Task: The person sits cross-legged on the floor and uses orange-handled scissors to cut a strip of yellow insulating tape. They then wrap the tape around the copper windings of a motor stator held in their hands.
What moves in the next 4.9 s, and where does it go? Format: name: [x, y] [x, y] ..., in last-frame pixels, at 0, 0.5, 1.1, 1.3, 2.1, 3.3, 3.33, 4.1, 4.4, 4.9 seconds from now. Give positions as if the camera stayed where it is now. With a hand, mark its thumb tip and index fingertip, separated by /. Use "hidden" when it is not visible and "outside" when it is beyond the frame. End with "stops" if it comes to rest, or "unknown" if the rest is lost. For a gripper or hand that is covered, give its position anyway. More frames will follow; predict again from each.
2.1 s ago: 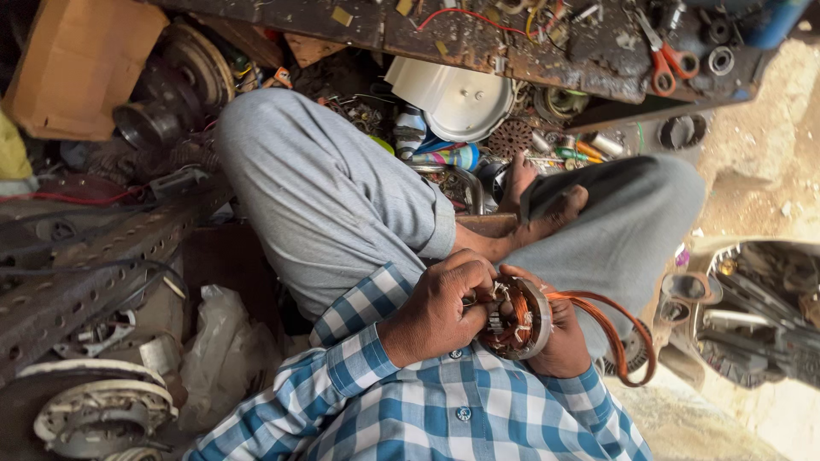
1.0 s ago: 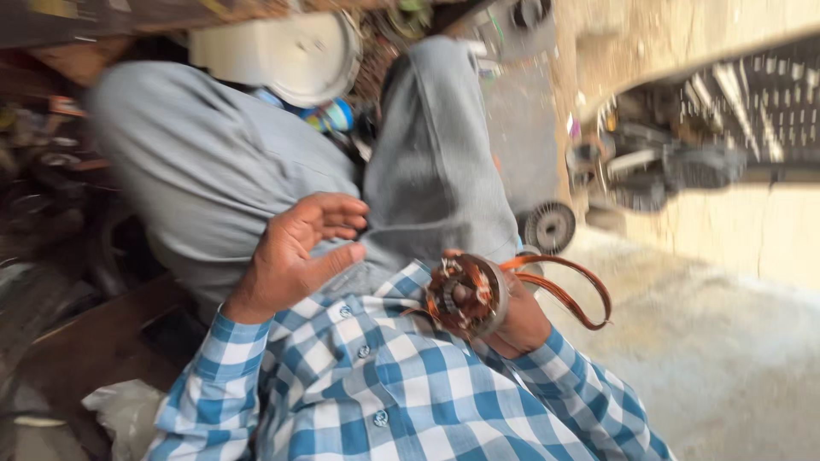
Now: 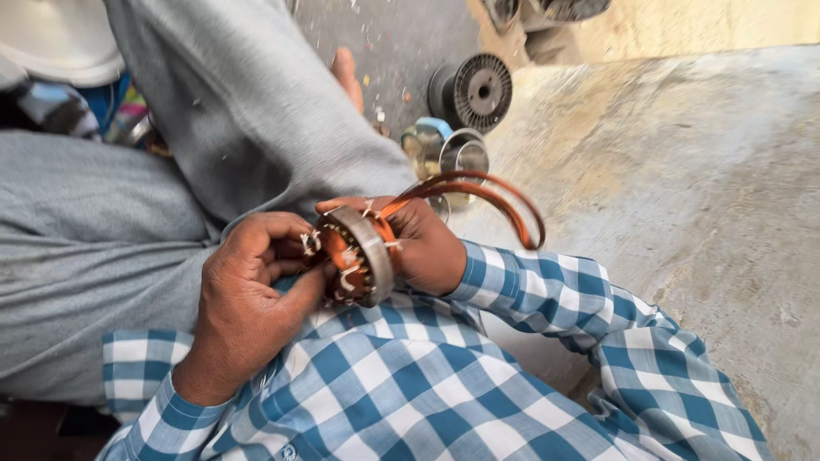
motor stator with copper windings: [355, 256] [354, 269] [347, 260] [348, 262] [353, 255] [362, 274] stops
left hand: [323, 267]/[308, 234] [322, 268]/[327, 234] [323, 263]/[318, 229] [322, 259]/[317, 225] [312, 263]/[307, 227] outside outside unknown
right hand: [356, 257]/[325, 214] [355, 266]/[328, 227] [365, 264]/[335, 223] [376, 271]/[342, 225] [492, 171]/[475, 164] outside outside outside outside outside

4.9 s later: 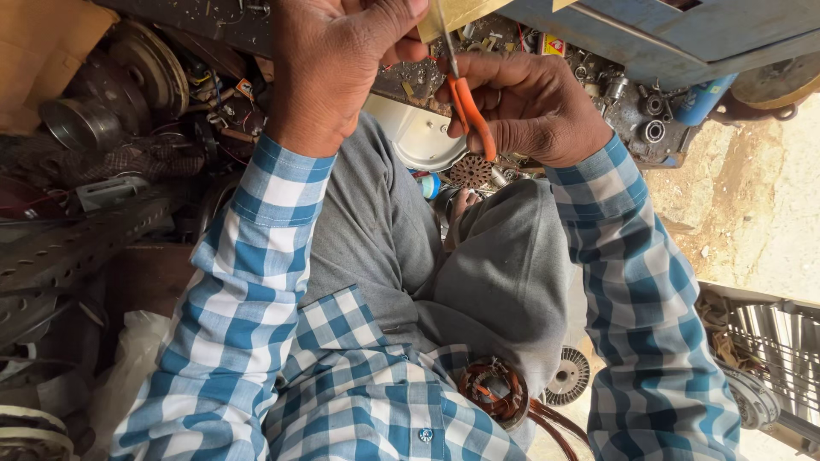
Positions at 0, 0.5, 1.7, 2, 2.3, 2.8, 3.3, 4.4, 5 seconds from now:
orange-handled scissors: [464, 96] [454, 97] [470, 68] [486, 106] [511, 100] [559, 87] stops
long yellow insulating tape strip: [468, 13] [477, 3] outside [709, 62] stops
small yellow tape piece: hidden hidden hidden [423, 56] [426, 86] [443, 103] [444, 129] [469, 116] [482, 126]
left hand: outside outside [433, 14]/[433, 7] [411, 43]/[404, 7] [401, 71]/[395, 54] [420, 103]/[414, 83] [442, 145]/[447, 109] [453, 131]/[452, 105] [460, 133]/[467, 110]
right hand: [474, 140]/[445, 69] [467, 141]/[444, 73] [468, 118]/[459, 42] [491, 122]/[480, 79] [505, 111]/[507, 79] [464, 137]/[447, 113] [445, 147]/[442, 131] [462, 130]/[464, 117] [479, 138]/[482, 129]

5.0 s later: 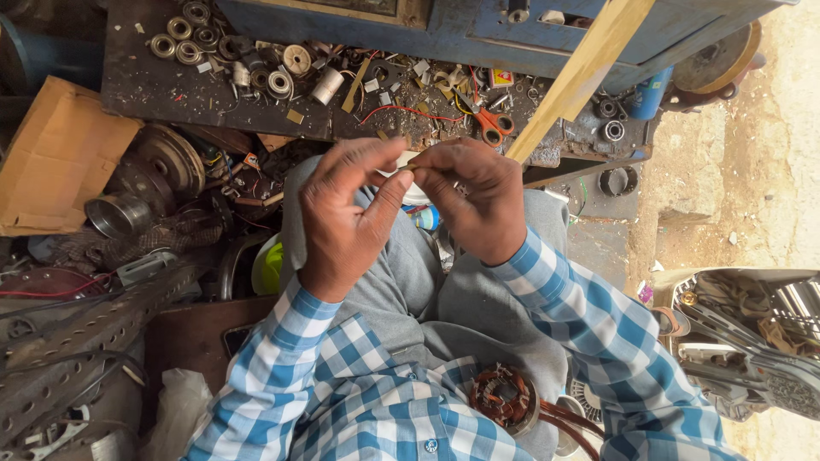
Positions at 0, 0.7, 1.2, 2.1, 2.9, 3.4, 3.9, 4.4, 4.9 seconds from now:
orange-handled scissors: [488, 120] [488, 120] [473, 116] [382, 207] [380, 196] [431, 161] [479, 275] [624, 237] [456, 185]
long yellow insulating tape strip: [583, 74] [583, 74] [583, 74] [583, 74] [583, 74] [583, 74] [583, 74] [599, 75] [494, 53]
small yellow tape piece: [409, 168] [378, 165] [365, 158] [349, 140] [368, 146] [367, 52] outside hidden hidden
left hand: [402, 175]/[401, 157] [371, 164]/[371, 152] [355, 161]/[358, 150] [339, 144]/[345, 131] [358, 150]/[367, 137] [369, 53]/[364, 60] unknown
right hand: [421, 176]/[421, 168] [426, 210]/[416, 191] [493, 134]/[480, 112] [432, 235]/[390, 194] [432, 224]/[391, 190] [437, 202]/[419, 162] [477, 296]/[451, 261] [628, 267]/[598, 213] [479, 211]/[442, 169]

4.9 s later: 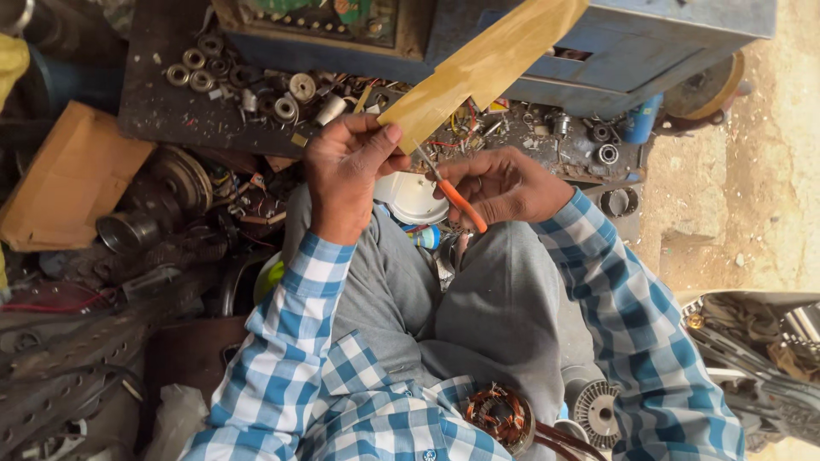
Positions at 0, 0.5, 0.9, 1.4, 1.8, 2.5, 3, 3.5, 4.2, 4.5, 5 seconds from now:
orange-handled scissors: [448, 190] [431, 176] [426, 171] [427, 172] [427, 169] [444, 193] [514, 228] [451, 180] [442, 180] stops
long yellow insulating tape strip: [484, 70] [477, 68] [489, 71] [488, 71] [493, 75] [524, 83] [524, 83] [489, 75] [478, 77] [482, 71] [490, 72]
left hand: [394, 127]/[388, 120] [385, 128]/[379, 124] [390, 131]/[386, 126] [382, 124]/[382, 116] [391, 134]/[387, 126] [412, 22]/[406, 13] [430, 115]/[423, 90] [407, 143]/[408, 142] [399, 137]/[398, 136] [392, 127]/[390, 118] [401, 128]/[399, 121]
right hand: [475, 218]/[441, 178] [459, 204]/[424, 167] [445, 199]/[417, 164] [444, 197]/[418, 163] [444, 198]/[416, 159] [460, 215]/[432, 181] [523, 248]/[497, 212] [475, 207]/[444, 170] [459, 206]/[431, 171] [458, 204]/[433, 166] [461, 203]/[431, 161]

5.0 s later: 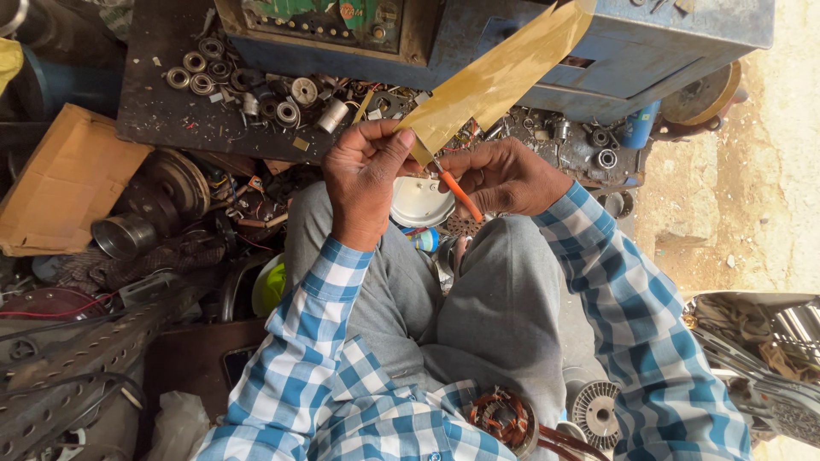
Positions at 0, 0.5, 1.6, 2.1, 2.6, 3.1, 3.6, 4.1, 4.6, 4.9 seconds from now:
orange-handled scissors: [450, 181] [443, 173] hidden [476, 150] stops
long yellow insulating tape strip: [500, 79] [499, 83] [531, 98] stops
small yellow tape piece: hidden hidden [400, 200] [398, 210] [394, 217] [399, 210] [399, 210] [398, 204] [401, 209] [401, 212]
left hand: [406, 135]/[403, 127] [411, 143]/[408, 135] [395, 221]/[391, 216] [398, 231]/[398, 219] [393, 227]/[382, 209] [384, 221]/[382, 203] [388, 218]/[379, 193] [391, 215]/[388, 195] [391, 215]/[391, 200] [392, 216]/[393, 200]
right hand: [466, 209]/[436, 167] [460, 205]/[429, 163] [448, 169]/[447, 159] [406, 220]/[402, 200] [409, 230]/[399, 210] [414, 222]/[411, 202] [413, 216]/[413, 198] [414, 215]/[413, 196] [415, 216]/[415, 199] [416, 220]/[417, 203]

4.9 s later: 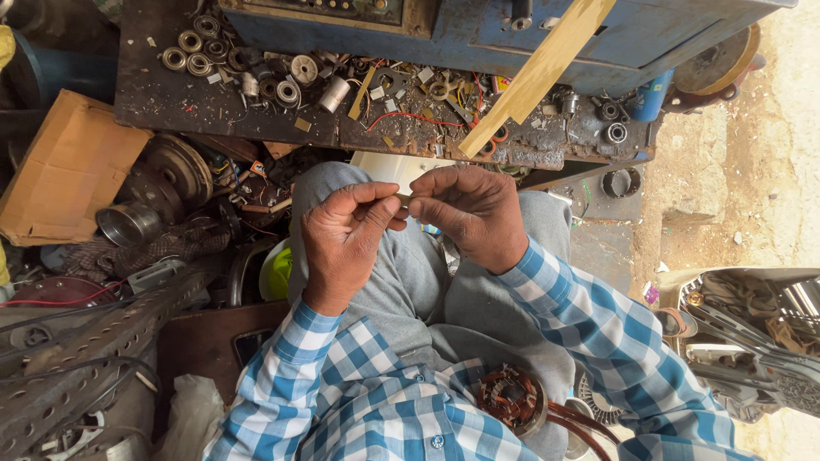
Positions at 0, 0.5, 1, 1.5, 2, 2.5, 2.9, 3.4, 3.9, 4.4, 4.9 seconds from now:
orange-handled scissors: [482, 133] [482, 133] [472, 129] [476, 108] [405, 235] [405, 235] [408, 231] [407, 231] [431, 231] [455, 233] [529, 295]
small yellow tape piece: [404, 200] [414, 203] [379, 196] [378, 189] [355, 175] [355, 175] [363, 180] [375, 182] outside hidden hidden
left hand: [394, 204]/[394, 187] [405, 208]/[407, 197] [368, 199]/[372, 187] [366, 196]/[373, 177] [342, 184]/[348, 162] [344, 186]/[350, 164] [355, 190]/[360, 171] [366, 191]/[375, 181] outside outside outside
right hand: [419, 207]/[419, 190] [425, 204]/[421, 185] [487, 146]/[474, 131] [471, 148]/[465, 113] [439, 268]/[391, 227] [436, 266]/[393, 226] [438, 253]/[394, 221] [436, 259]/[394, 226] [439, 257]/[418, 220] [455, 254]/[443, 221] [544, 310]/[543, 297]

